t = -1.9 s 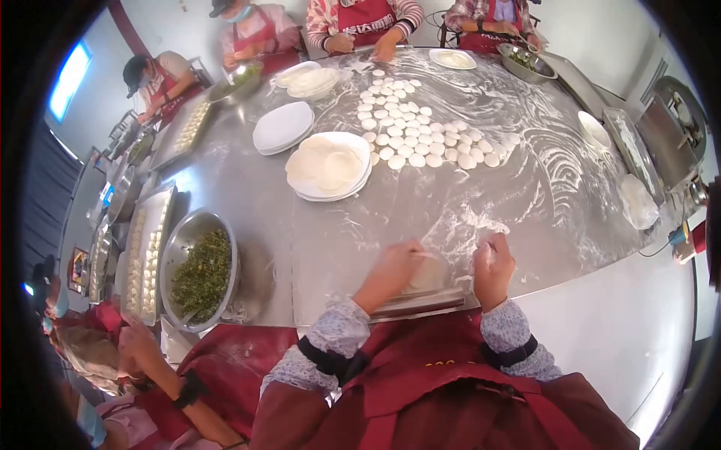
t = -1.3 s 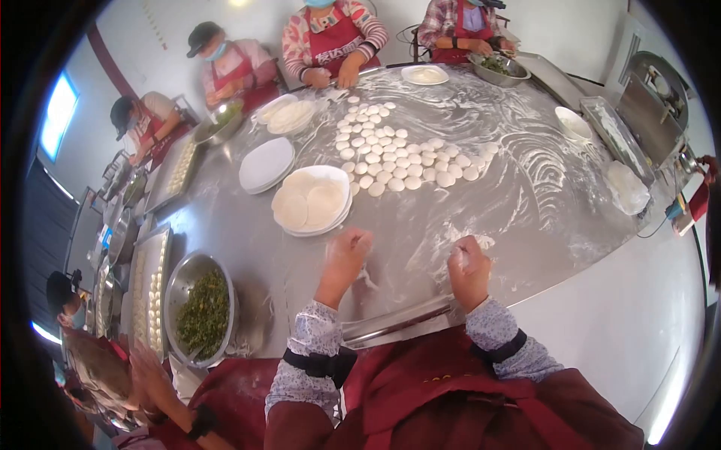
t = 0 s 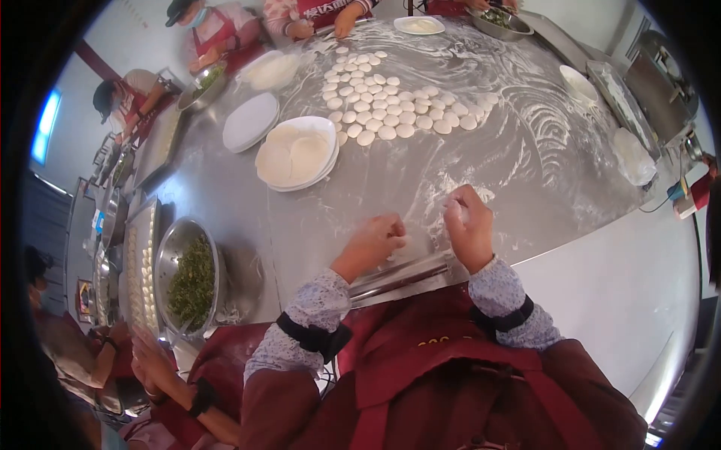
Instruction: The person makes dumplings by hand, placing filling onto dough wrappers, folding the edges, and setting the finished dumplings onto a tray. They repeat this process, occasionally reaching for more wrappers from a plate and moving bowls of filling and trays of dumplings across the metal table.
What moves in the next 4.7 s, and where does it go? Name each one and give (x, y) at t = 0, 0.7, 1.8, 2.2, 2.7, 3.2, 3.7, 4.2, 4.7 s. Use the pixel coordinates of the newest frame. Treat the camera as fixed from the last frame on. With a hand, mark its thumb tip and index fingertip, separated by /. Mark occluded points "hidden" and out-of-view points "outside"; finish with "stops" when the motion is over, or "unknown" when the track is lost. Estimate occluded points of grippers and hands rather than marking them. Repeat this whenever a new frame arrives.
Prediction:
steel rolling pin: (399, 280) (410, 262) (406, 251) (405, 252) (406, 254) (409, 258) (406, 270) (404, 278) (407, 281)
round dough piece: (399, 241) (418, 243) (416, 232) (416, 232) (415, 231) (419, 235) (413, 243) (407, 250) (407, 247)
left hand: (400, 238)/(395, 234) (415, 235)/(408, 234) (407, 221)/(405, 220) (409, 225)/(405, 224) (410, 223)/(408, 223) (410, 229)/(411, 225) (402, 234)/(405, 227) (395, 237)/(396, 229) (399, 235)/(399, 231)
right hand: (451, 206)/(451, 203) (437, 187)/(440, 181) (428, 174)/(432, 172) (425, 172)/(427, 166) (426, 174)/(431, 169) (439, 187)/(443, 182) (444, 196)/(448, 191) (452, 205)/(454, 201) (450, 203)/(453, 197)

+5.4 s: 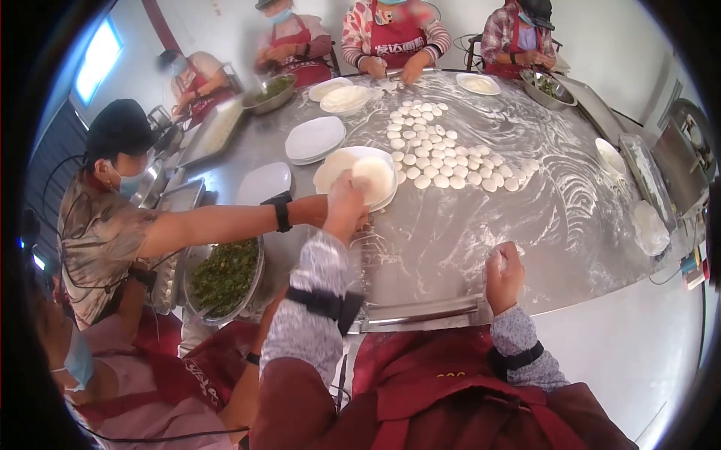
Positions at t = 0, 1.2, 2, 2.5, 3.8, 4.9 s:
white plate of wrappers: (356, 175) (268, 142) (150, 183) hidden hidden hidden
white square plate stack: (376, 205) (376, 205) (366, 172) (336, 190) (326, 195) (326, 195)
round dough piece: hidden hidden hidden hidden (492, 221) (482, 246)
left hand: (374, 189)/(371, 188) (258, 175)/(264, 168) (395, 194)/(377, 171) (368, 218)/(358, 199) (406, 257)/(420, 234) (449, 274)/(448, 266)
right hand: (495, 255)/(494, 255) (486, 248)/(487, 248) (484, 246)/(487, 244) (483, 249)/(486, 245) (473, 195)/(482, 175) (491, 260)/(486, 256)

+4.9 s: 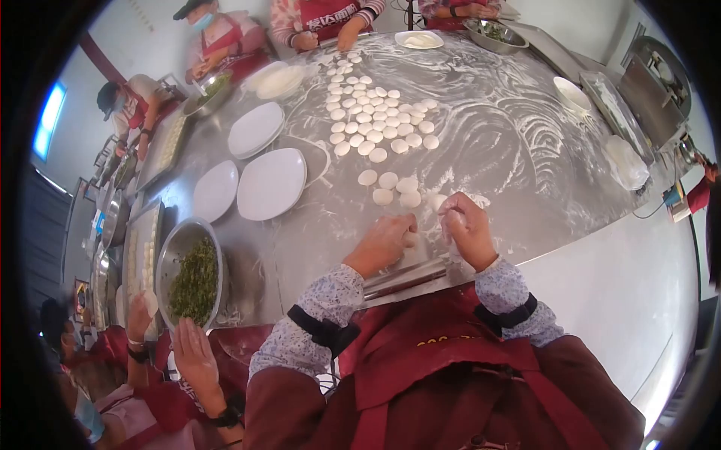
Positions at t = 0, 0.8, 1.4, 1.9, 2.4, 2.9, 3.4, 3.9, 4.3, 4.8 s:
steel rolling pin: (401, 282) (405, 256) (408, 262) (404, 280) (404, 280) (408, 268) (410, 261) (408, 260) (406, 278) (404, 278)
round dough piece: (408, 238) (412, 241) (415, 242) (412, 251) (415, 254) (421, 246) (422, 242) (420, 243) (416, 254) (415, 255)
left hand: (409, 239)/(407, 231) (420, 231)/(414, 229) (407, 237)/(402, 234) (406, 240)/(403, 239) (407, 243)/(404, 243) (410, 239)/(413, 236) (410, 236)/(413, 235) (412, 238)/(411, 234) (408, 244)/(409, 240) (410, 246)/(410, 242)
right hand: (448, 217)/(443, 214) (427, 181)/(429, 179) (438, 193)/(440, 190) (443, 200)/(445, 197) (449, 208)/(451, 206) (441, 198)/(443, 194) (435, 188)/(437, 186) (436, 187)/(436, 185) (448, 204)/(450, 202) (449, 206)/(452, 202)

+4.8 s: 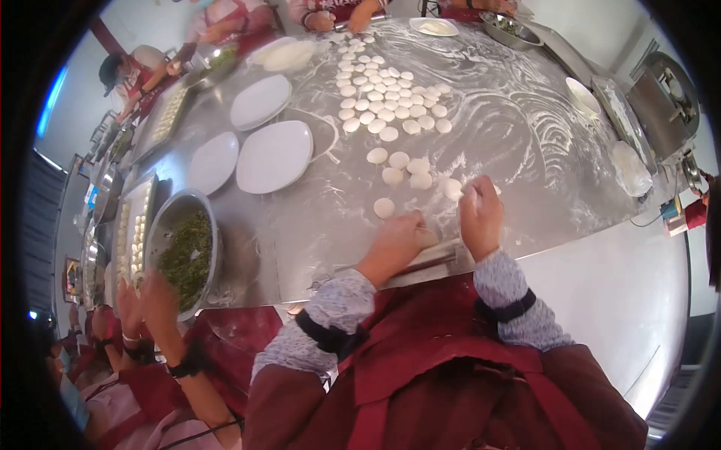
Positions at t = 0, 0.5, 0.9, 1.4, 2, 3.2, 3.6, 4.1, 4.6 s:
steel rolling pin: (413, 262) (402, 272) (402, 272) (402, 272) (417, 254) (410, 265) (415, 252) (411, 269) (412, 260)
round dough piece: (425, 238) (358, 181) (276, 148) stops
round dough piece: (384, 207) (384, 207) (386, 208) (423, 230) (430, 229) (422, 238) (428, 231) (423, 238) (426, 237)
left hand: (420, 229)/(421, 224) (336, 178)/(333, 166) (380, 208)/(381, 196) (424, 230)/(419, 223) (427, 227)/(422, 227) (415, 223)/(411, 220) (418, 219)/(415, 219) (414, 222)/(412, 220) (420, 224)/(418, 220)
right hand: (466, 189)/(468, 186) (473, 203)/(471, 201) (470, 193)/(467, 192) (474, 202)/(471, 198) (457, 176)/(458, 174) (464, 190)/(466, 189) (456, 181)/(459, 175) (467, 195)/(470, 189) (464, 188)/(466, 183)

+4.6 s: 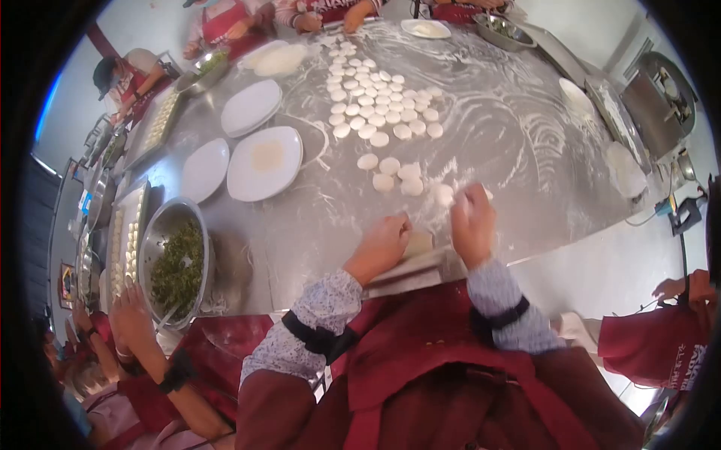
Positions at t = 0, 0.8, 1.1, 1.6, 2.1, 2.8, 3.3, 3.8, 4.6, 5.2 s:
steel rolling pin: (403, 268) (407, 269) (404, 255) (405, 250) (398, 253) (398, 275) (398, 275) (405, 257) (403, 244) (405, 257)
round dough piece: (417, 244) (412, 241) (423, 228) (420, 231) (415, 229) (258, 155) stops
round dough piece: (383, 181) (383, 181) (383, 181) (383, 181) (383, 181) (384, 180) (402, 237) (415, 233) stops
left hand: (410, 231)/(409, 227) (406, 226)/(403, 222) (414, 219)/(412, 215) (412, 223)/(410, 219) (405, 225)/(404, 220) (379, 191)/(384, 180) (405, 235)/(399, 228) (411, 227)/(406, 226) (410, 216)/(407, 215) (409, 223)/(404, 219)
right hand: (455, 195)/(457, 189) (455, 190)/(457, 188) (434, 167)/(440, 164) (442, 175)/(445, 172) (442, 177)/(443, 174) (457, 196)/(457, 192) (464, 206)/(462, 203) (449, 185)/(450, 182) (432, 164)/(434, 159) (450, 188)/(451, 183)

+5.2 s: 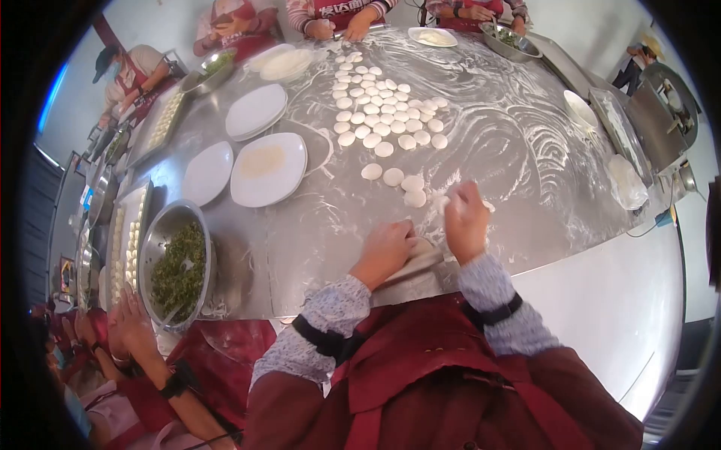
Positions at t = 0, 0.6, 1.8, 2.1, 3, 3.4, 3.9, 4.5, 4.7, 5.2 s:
steel rolling pin: (407, 269) (404, 281) (410, 265) (410, 267) (403, 279) (398, 289) (398, 289) (398, 289) (405, 287) (408, 268)
round dough piece: (420, 247) (414, 257) (424, 240) (418, 247) (420, 249) (361, 214) (265, 161) stops
round dough piece: (415, 198) (415, 198) (415, 198) (415, 198) (415, 198) (415, 198) (421, 197) (406, 250) (418, 255) (417, 248)
left hand: (411, 235)/(406, 231) (405, 245)/(403, 242) (413, 234)/(414, 228) (408, 239)/(411, 236) (418, 245)/(416, 242) (347, 209)/(344, 196) (419, 210)/(427, 198) (409, 240)/(401, 234) (420, 249)/(411, 244) (414, 241)/(408, 240)
right hand: (453, 201)/(454, 196) (459, 211)/(461, 205) (448, 192)/(450, 188) (450, 194)/(452, 190) (455, 201)/(457, 198) (464, 214)/(463, 212) (461, 211)/(461, 206) (462, 214)/(461, 209) (459, 208)/(460, 202) (451, 196)/(451, 190)

